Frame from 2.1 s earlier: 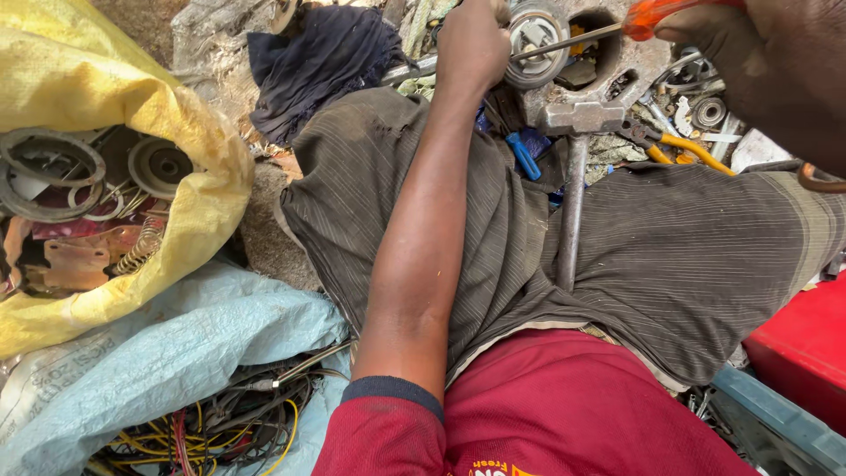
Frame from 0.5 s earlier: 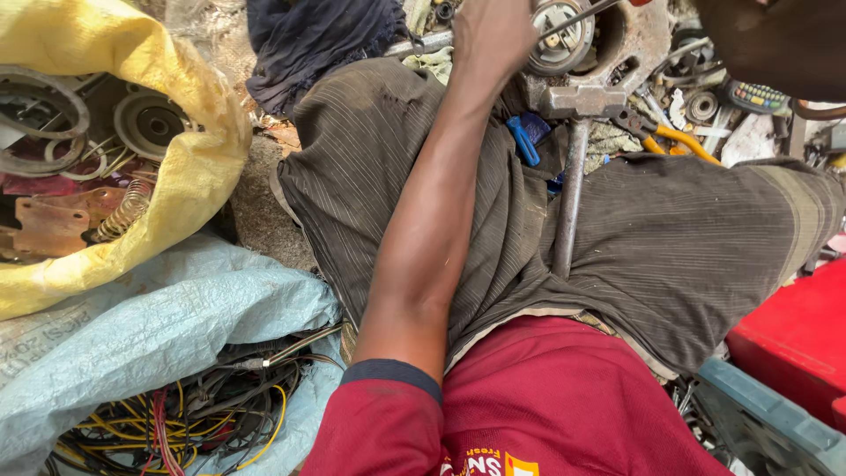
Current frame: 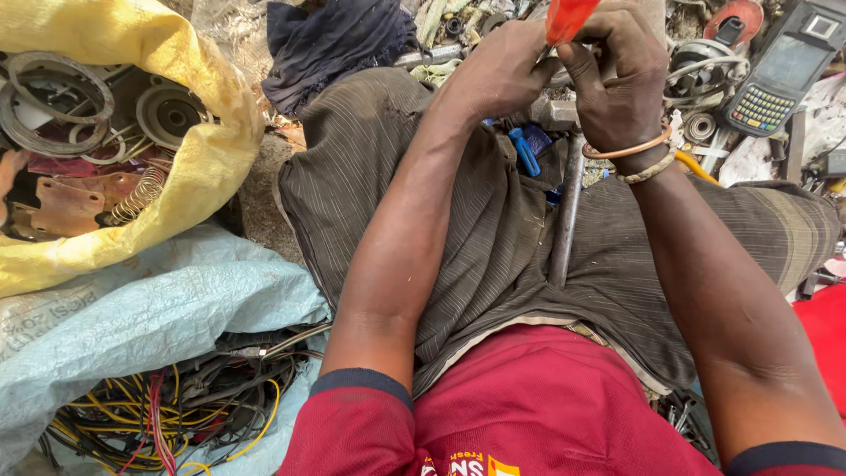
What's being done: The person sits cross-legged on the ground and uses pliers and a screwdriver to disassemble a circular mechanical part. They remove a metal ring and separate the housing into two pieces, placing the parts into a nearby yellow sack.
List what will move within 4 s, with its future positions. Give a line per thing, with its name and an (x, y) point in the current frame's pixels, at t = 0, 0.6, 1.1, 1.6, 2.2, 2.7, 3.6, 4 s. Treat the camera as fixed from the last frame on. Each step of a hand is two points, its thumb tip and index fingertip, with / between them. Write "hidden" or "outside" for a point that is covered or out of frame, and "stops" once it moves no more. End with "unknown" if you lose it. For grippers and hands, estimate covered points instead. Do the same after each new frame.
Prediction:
red-handled screwdriver: (560, 26) (617, 24) (651, 31) (657, 17) (726, 12) (683, 31) (711, 69) (706, 92)
round metal mechanism: (553, 63) (561, 58) (561, 54) (561, 48) (559, 51) (551, 57) stops
left hand: (565, 62)/(568, 39) (570, 64)/(585, 25) (537, 57)/(557, 21) (536, 54)/(561, 21) (545, 66)/(570, 24) (536, 66)/(568, 36) (550, 80)/(569, 66) (542, 74)/(562, 44)
right hand: (562, 43)/(577, 37) (571, 53)/(586, 36) (594, 53)/(605, 25) (604, 37)/(617, 21) (693, 13)/(698, 13) (663, 30)/(666, 23) (642, 61)/(657, 60) (786, 98)/(781, 90)

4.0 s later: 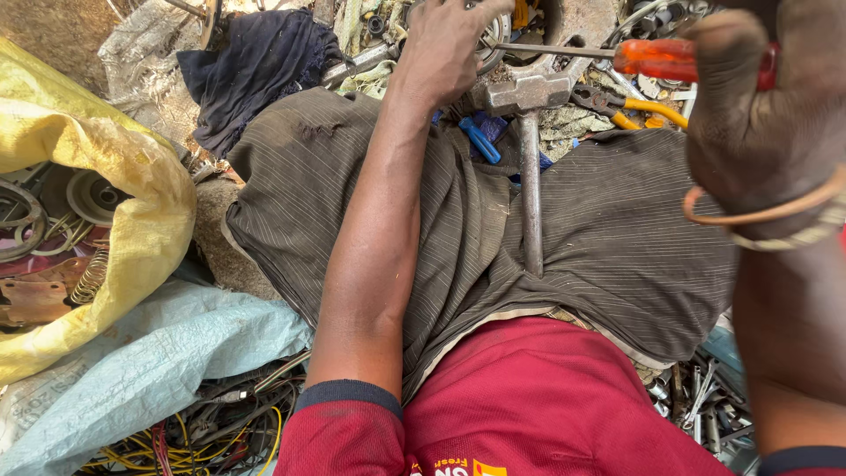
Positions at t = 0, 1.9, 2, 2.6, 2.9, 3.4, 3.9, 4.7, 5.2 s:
red-handled screwdriver: (624, 56) (546, 38) (545, 38) (539, 41) (620, 39) (628, 44) (667, 56) (700, 45) (533, 27)
round metal mechanism: (486, 37) (479, 42) (481, 42) (479, 43) (484, 43) (485, 47) (484, 46) (486, 39) (478, 52)
left hand: (481, 51)/(493, 15) (481, 51)/(479, 20) (472, 59)/(475, 13) (476, 59)/(477, 10) (489, 56)/(498, 27) (493, 54)/(499, 33) (489, 50)/(496, 29) (489, 71)/(489, 8) (468, 72)/(470, 34)
right hand: (708, 50)/(708, 37) (580, 25)/(579, 31) unknown

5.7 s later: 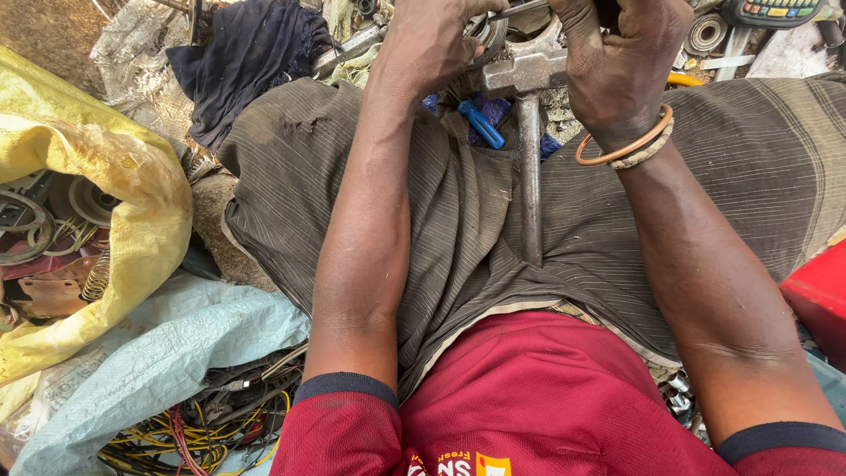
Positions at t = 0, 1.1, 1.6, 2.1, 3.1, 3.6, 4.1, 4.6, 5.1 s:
red-handled screwdriver: (526, 8) hidden (583, 11) (515, 20) (600, 3) (499, 25) (593, 15) (567, 225) (548, 216)
round metal mechanism: (482, 30) (481, 15) (476, 30) (475, 21) (474, 25) (477, 24) (477, 27) (477, 23) (439, 7)
left hand: (487, 48)/(499, 0) (477, 42)/outside (461, 41)/(469, 4) (441, 36)/outside (442, 39)/(452, 5) (441, 35)/(449, 17) (449, 40)/(451, 13) (477, 51)/outside (441, 47)/outside

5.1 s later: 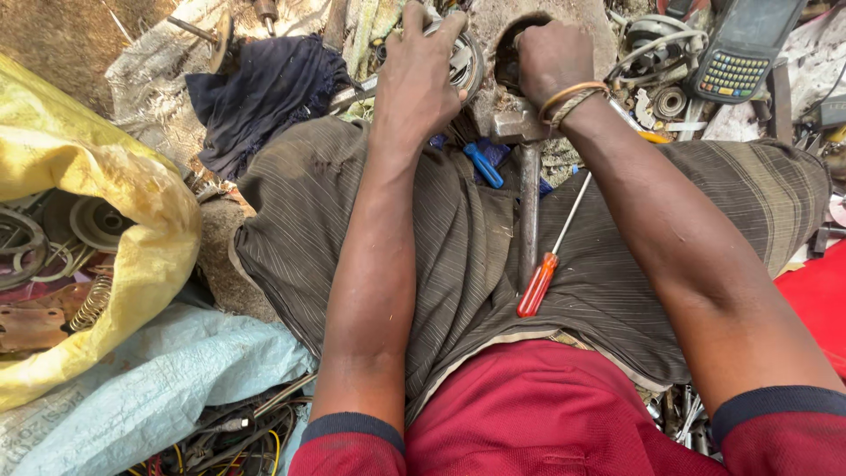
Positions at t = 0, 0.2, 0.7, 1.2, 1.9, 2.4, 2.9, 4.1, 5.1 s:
round metal mechanism: (457, 63) (455, 61) (495, 56) (498, 49) (501, 52) (499, 37) (491, 66) (420, 54) (388, 52)
small blue piece: hidden hidden (624, 47) (564, 46) hidden hidden hidden hidden hidden
left hand: (455, 97)/(459, 21) (461, 90)/(457, 16) (485, 78)/(495, 3) (493, 63)/(514, 3) (494, 54)/(505, 16) (491, 60)/(504, 30) (489, 102)/(494, 33) (392, 53)/(417, 39) (358, 29)/(377, 25)
right hand: (537, 56)/(539, 63) (530, 68)/(530, 64) (628, 50)/(622, 34) (590, 24)/(569, 19) (480, 195)/(485, 187) (310, 35)/outside (592, 136)/(583, 124) (621, 96)/(557, 75) outside

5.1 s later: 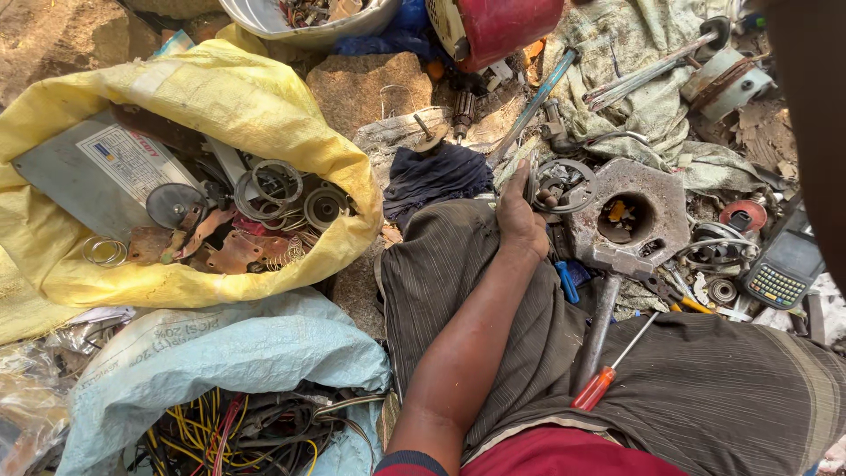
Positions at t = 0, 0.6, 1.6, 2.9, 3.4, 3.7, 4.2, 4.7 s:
round metal mechanism: (533, 182) (627, 224) (616, 225) (657, 255) (664, 274) (642, 270) (645, 272) (647, 275)
dark metal ring: (563, 186) (645, 239) (670, 275) (273, 205) stops
large metal ring: hidden hidden hidden hidden hidden (365, 293) (354, 300) (209, 218)
left hand: (522, 162)/(530, 165) (627, 215)/(634, 204) (595, 217)/(620, 194) (668, 293)/(674, 227) (393, 271)/(406, 246) (385, 331)/(386, 298) (378, 319)/(373, 310) (178, 240)/(159, 224)
right hand: (574, 73)/(568, 26) (697, 261)/(656, 248) (747, 282)/(695, 256) (722, 260)/(674, 235) (723, 278)/(670, 262) (716, 282)/(650, 246) (696, 279)/(652, 253) (698, 281)/(641, 252)

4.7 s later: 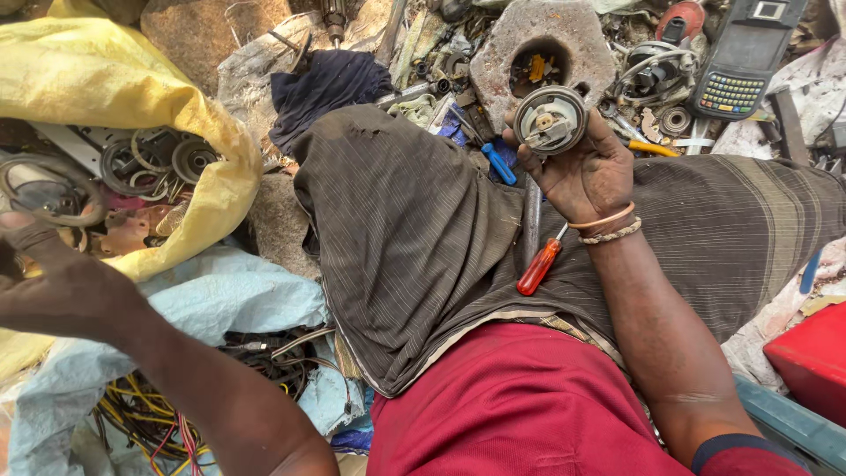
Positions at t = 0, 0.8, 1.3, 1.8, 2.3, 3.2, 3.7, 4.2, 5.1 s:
round metal mechanism: (550, 120) (567, 64) (578, 111) (559, 134) (472, 132) (404, 83) (415, 94) (425, 93) (429, 112)
blue-handled screwdriver: (493, 156) (493, 156) (493, 156) (493, 156) (499, 152) (512, 143) (466, 137) (473, 142) (467, 148)
large metal ring: (48, 192) (77, 161) (77, 161) (79, 154) (73, 155) (61, 157) stops
left hand: (9, 219)/outside (474, 61)/(530, 57) (119, 124)/(143, 125) (62, 136)/(58, 128) (430, 85)/(488, 96) (352, 62)/(404, 36) (370, 66)/(413, 55) (389, 64)/(426, 48) (411, 67)/(432, 75)
right hand: (601, 108)/(540, 97) (563, 102)/(615, 18) (643, 87)/(566, 82) (620, 107)/(534, 107) (526, 126)/(495, 125) (523, 155)/(525, 137) (481, 162)/(479, 137) (472, 156)/(470, 132) (478, 176)/(480, 143)

